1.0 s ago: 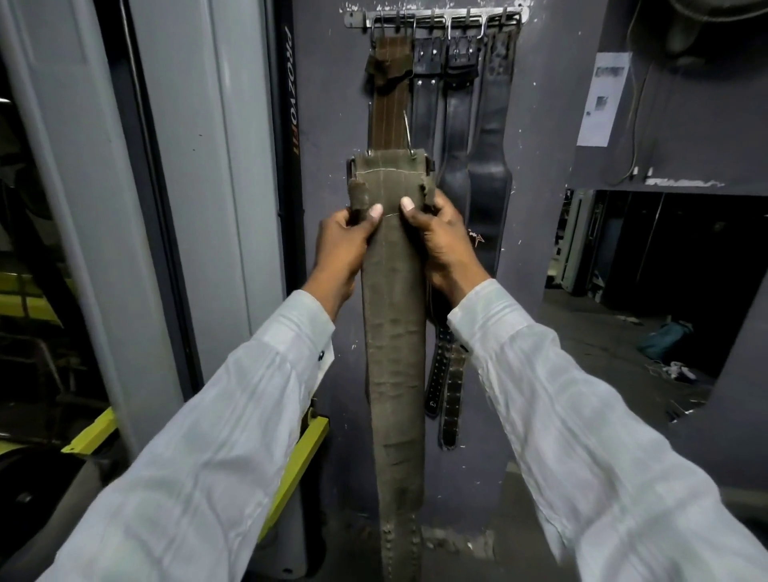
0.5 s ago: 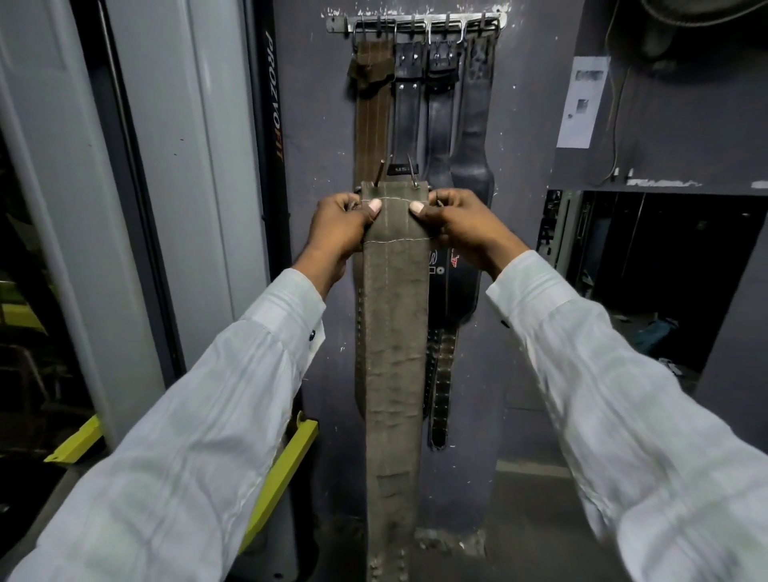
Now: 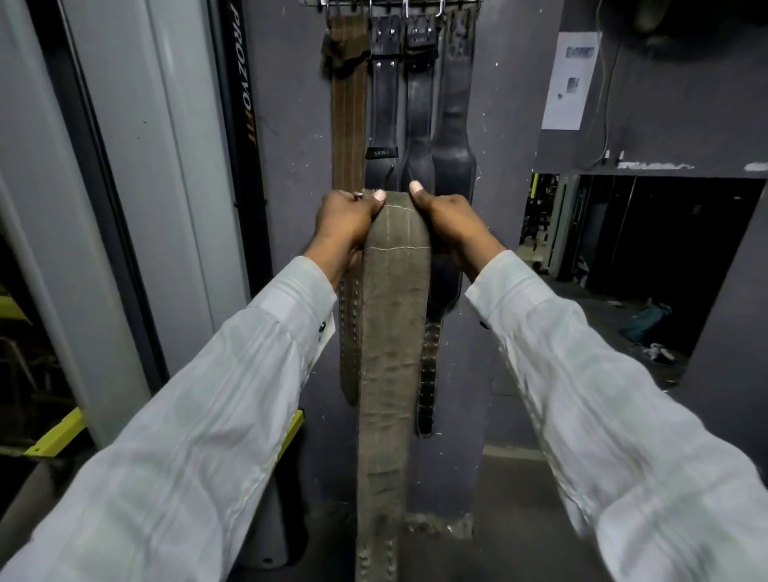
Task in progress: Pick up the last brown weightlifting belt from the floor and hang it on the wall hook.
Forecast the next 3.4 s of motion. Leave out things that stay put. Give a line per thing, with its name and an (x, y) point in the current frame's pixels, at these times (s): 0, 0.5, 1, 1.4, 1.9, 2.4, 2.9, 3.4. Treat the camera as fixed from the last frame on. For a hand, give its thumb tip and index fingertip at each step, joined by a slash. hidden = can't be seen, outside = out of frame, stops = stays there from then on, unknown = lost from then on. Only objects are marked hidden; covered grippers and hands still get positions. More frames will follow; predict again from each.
olive-brown weightlifting belt: (390, 366) (382, 340) (344, 258) (333, 202) (331, 170) (327, 169) (318, 170) (328, 175)
left hand: (390, 191)/(383, 206) (358, 197)/(357, 201) (323, 141)/(309, 140) (313, 80)/(303, 69) outside (307, 2)/(296, 9) (320, 24)/(310, 10) (321, 40)/(304, 19)
right hand: (406, 183)/(406, 213) (384, 196)/(390, 196) (351, 141)/(360, 122) (340, 68)/(345, 59) outside (332, 0)/outside (330, 12)/outside (331, 40)/(337, 22)

